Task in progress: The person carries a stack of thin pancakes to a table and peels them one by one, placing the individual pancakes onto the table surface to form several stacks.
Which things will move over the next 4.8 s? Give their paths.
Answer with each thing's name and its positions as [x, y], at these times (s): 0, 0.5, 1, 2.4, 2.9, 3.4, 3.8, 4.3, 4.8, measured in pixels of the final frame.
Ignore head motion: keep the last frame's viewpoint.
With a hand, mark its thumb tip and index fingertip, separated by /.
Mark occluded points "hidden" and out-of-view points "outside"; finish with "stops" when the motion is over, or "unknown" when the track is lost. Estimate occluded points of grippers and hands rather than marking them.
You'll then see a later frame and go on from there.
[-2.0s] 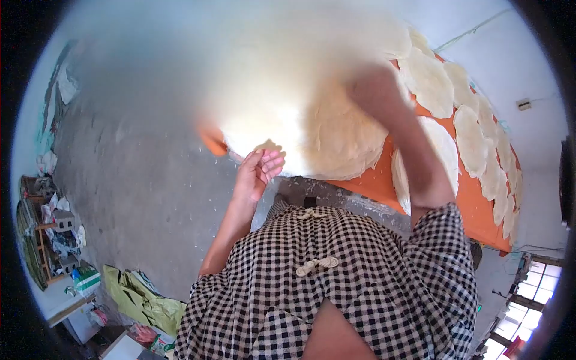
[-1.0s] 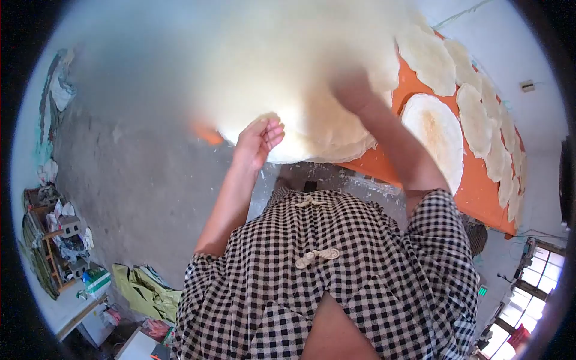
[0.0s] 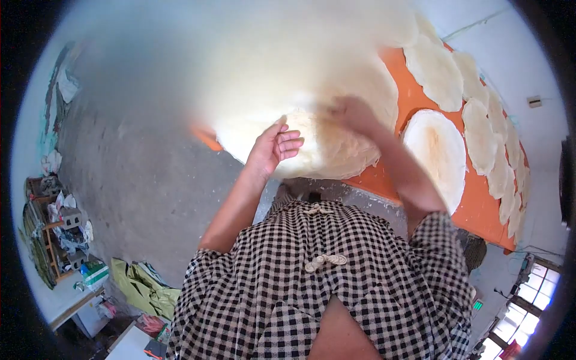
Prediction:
stack of thin pancakes: [301, 81] [317, 94] [360, 123] [416, 89] [348, 112] [385, 122] [441, 167] [408, 173] [391, 148]
left hand: [280, 120]/[288, 127] [275, 132]/[287, 130] [277, 130]/[290, 130] [286, 114]/[305, 115] [290, 123]/[293, 120] [278, 112]/[285, 111] [334, 92]/[334, 87] [346, 134]/[344, 133] [340, 150]/[335, 157]
right hand: [330, 114]/[334, 107] [387, 23]/[390, 21] outside [452, 60]/[441, 51] [388, 138]/[384, 134] [387, 136]/[382, 131] [461, 131]/[458, 125] [426, 175]/[424, 172] [435, 177]/[438, 178]

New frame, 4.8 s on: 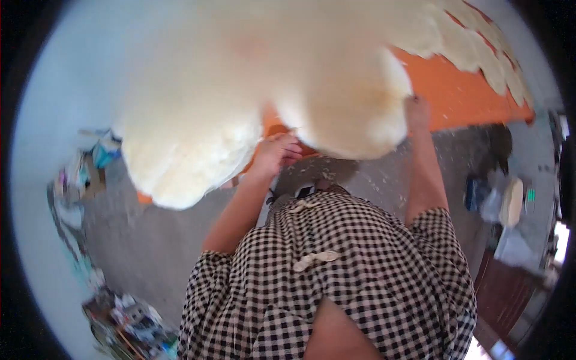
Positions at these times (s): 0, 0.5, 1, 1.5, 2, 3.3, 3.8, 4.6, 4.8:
stack of thin pancakes: [342, 99] [393, 86] stops
stack of thin pancakes: hidden [223, 125] [258, 121] [248, 127] [255, 130] [260, 117] [262, 135] [257, 125] [259, 122]
single thin pancake: hidden hidden [256, 115] [242, 99] [248, 73] [185, 54] [212, 97] hidden hidden
left hand: [293, 132]/[296, 140] [221, 195]/[226, 196] [253, 177]/[255, 181] [243, 165]/[235, 156] [238, 173]/[242, 168] [243, 167]/[248, 164] [239, 167]/[246, 172] [233, 176]/[234, 177] [238, 181]/[239, 185]
right hand: [406, 97]/[411, 96] [234, 137]/[221, 119] [245, 132]/[240, 128] [194, 131]/[197, 123] [240, 31]/[237, 28] [196, 19]/[193, 19] [268, 88]/[265, 87] [296, 154]/[283, 149] [301, 155]/[288, 149]

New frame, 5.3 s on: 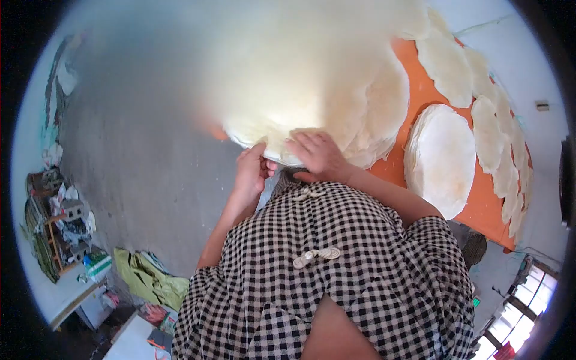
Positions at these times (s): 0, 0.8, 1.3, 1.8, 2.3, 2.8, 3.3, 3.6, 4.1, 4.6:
stack of thin pancakes: [297, 94] [302, 53] [293, 51] [299, 48] [309, 69] [314, 81] [304, 64] [295, 67] [297, 53] [310, 52]
left hand: [266, 138]/[272, 146] [259, 98]/[268, 95] [261, 87]/[260, 89] [265, 84]/[272, 86] [287, 112]/[293, 108] [289, 121]/[293, 123] [299, 101]/[306, 114] [264, 101]/[271, 105] [267, 90]/[270, 94] [278, 75]/[283, 82]
right hand: [304, 163]/[297, 140] [313, 81]/[309, 76] [297, 93]/[294, 85] [299, 82]/[300, 80] [350, 66]/[346, 60] [343, 135]/[336, 122] [324, 130]/[328, 113] [393, 16]/[397, 19] [295, 84]/[293, 82] [304, 96]/[305, 66]

